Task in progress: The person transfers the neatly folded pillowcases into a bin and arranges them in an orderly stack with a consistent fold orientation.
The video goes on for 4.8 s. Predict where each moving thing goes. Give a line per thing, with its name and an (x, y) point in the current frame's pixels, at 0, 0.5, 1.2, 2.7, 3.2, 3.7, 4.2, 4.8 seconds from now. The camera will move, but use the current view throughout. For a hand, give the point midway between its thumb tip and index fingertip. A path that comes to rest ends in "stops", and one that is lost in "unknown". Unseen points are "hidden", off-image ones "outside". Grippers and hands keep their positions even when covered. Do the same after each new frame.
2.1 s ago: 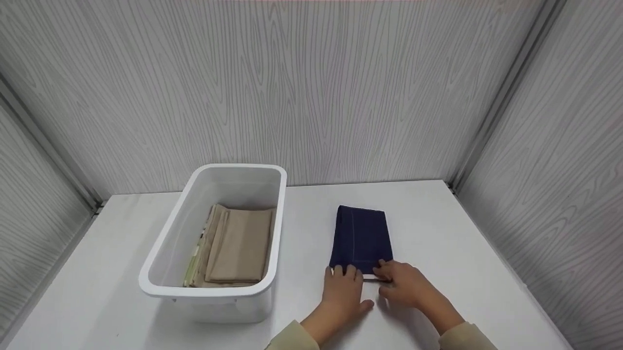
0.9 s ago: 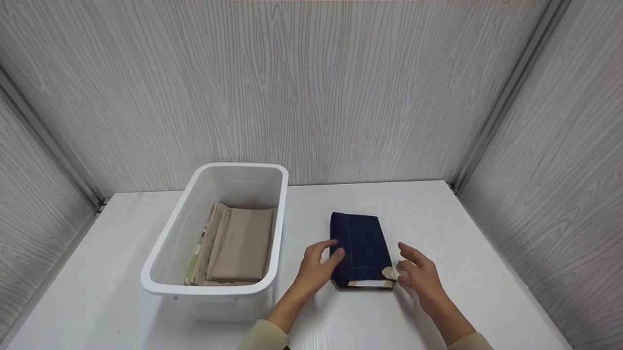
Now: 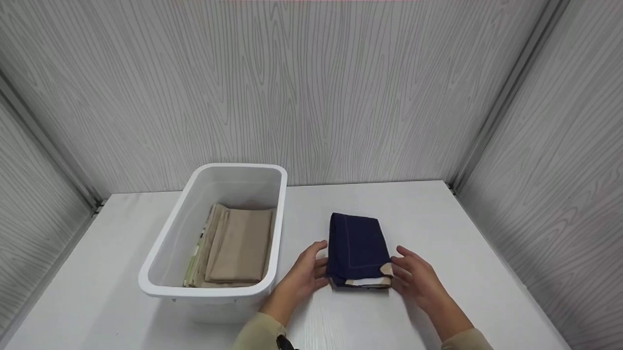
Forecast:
folded navy pillowcase: (358, 250) (361, 251) (360, 253) (362, 262) (363, 267) (364, 269) stops
left hand: (321, 240) (323, 239) (327, 240) (334, 234) (333, 232) (336, 233) (338, 235) (340, 249)
right hand: (394, 249) (393, 248) (392, 248) (386, 245) (389, 243) (385, 243) (382, 248) (382, 259)

